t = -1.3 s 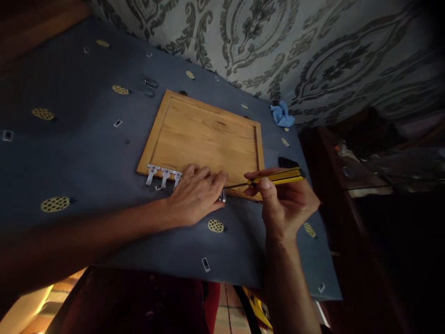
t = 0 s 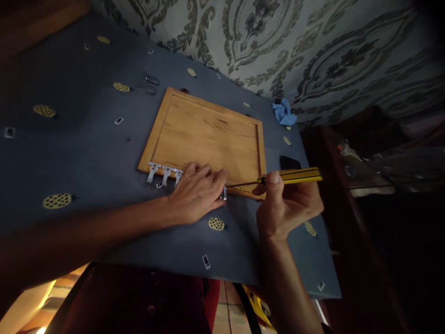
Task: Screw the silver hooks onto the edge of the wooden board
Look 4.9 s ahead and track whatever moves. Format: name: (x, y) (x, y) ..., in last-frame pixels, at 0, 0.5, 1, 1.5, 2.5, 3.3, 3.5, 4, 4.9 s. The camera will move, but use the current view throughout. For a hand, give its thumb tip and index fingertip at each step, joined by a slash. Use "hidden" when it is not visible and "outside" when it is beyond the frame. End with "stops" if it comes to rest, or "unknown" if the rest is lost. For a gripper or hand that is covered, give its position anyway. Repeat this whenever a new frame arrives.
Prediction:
yellow and black screwdriver: (280, 178) (272, 177) (271, 177) (268, 178) (270, 179) (277, 175) (273, 175) (269, 177) (265, 179)
right hand: (269, 168)/(270, 181) (257, 170)/(260, 178) (257, 178)/(255, 170) (248, 175)/(253, 179) (250, 181)/(250, 184) (263, 170)/(259, 173) (259, 169)/(255, 172) (248, 173)/(250, 175) (244, 176)/(247, 179)

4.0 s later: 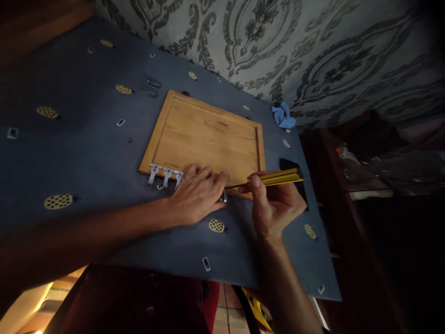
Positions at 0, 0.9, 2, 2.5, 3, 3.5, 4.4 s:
right hand: (248, 175)/(250, 178) (244, 178)/(247, 181) (250, 176)/(249, 179) (253, 183)/(251, 182) (262, 174)/(258, 178) (267, 172)/(261, 176) (252, 180)/(247, 180)

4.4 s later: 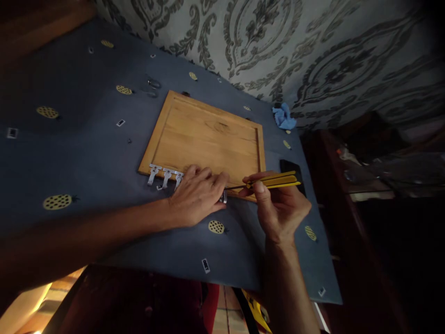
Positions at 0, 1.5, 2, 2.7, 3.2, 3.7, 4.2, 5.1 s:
right hand: (252, 182)/(247, 181) (256, 179)/(248, 174) (256, 182)/(247, 174) (277, 180)/(253, 173) (276, 179)/(267, 168) (269, 177)/(268, 181) (278, 177)/(271, 176) (273, 177)/(279, 183)

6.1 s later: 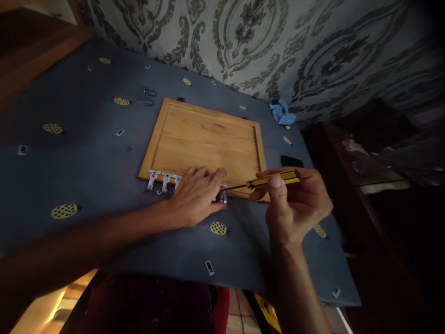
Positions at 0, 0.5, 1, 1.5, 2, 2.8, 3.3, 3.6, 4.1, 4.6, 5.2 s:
yellow and black screwdriver: (268, 182) (265, 182) (266, 180) (267, 182) (265, 183) (264, 181) (261, 181) (260, 179) (265, 186) (279, 183) (285, 170)
left hand: (222, 204)/(222, 179) (222, 203)/(222, 180) (221, 204)/(223, 180) (223, 204)/(224, 180) (222, 204)/(223, 180) (221, 205)/(223, 180) (222, 204)/(222, 182) (222, 204)/(222, 180) (221, 205)/(223, 183) (221, 208)/(223, 182) (243, 254)/(244, 255)
right hand: (269, 173)/(272, 175) (261, 176)/(256, 179) (262, 172)/(258, 179) (264, 176)/(259, 174) (264, 175)/(262, 179) (274, 172)/(267, 179) (260, 181)/(256, 175) (255, 176)/(252, 179) (272, 180)/(265, 182) (283, 179)/(270, 182) (296, 160)/(287, 165)

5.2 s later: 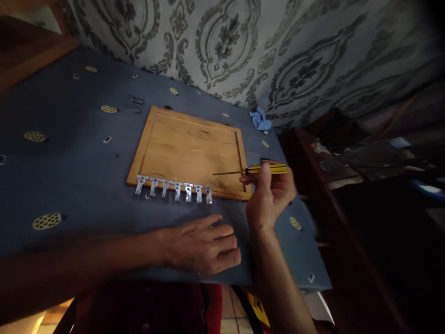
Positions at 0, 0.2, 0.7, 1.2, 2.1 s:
yellow and black screwdriver: (254, 171) (248, 174) (252, 181) (220, 179) (219, 176)
left hand: (227, 250)/(229, 251) (224, 255)/(221, 254) (221, 255)/(220, 251) (209, 256)/(208, 251) (101, 134)/(98, 123)
right hand: (265, 162)/(260, 167) (256, 162)/(251, 170) (253, 165)/(248, 175) (230, 164)/(233, 163) (290, 253)/(279, 232)

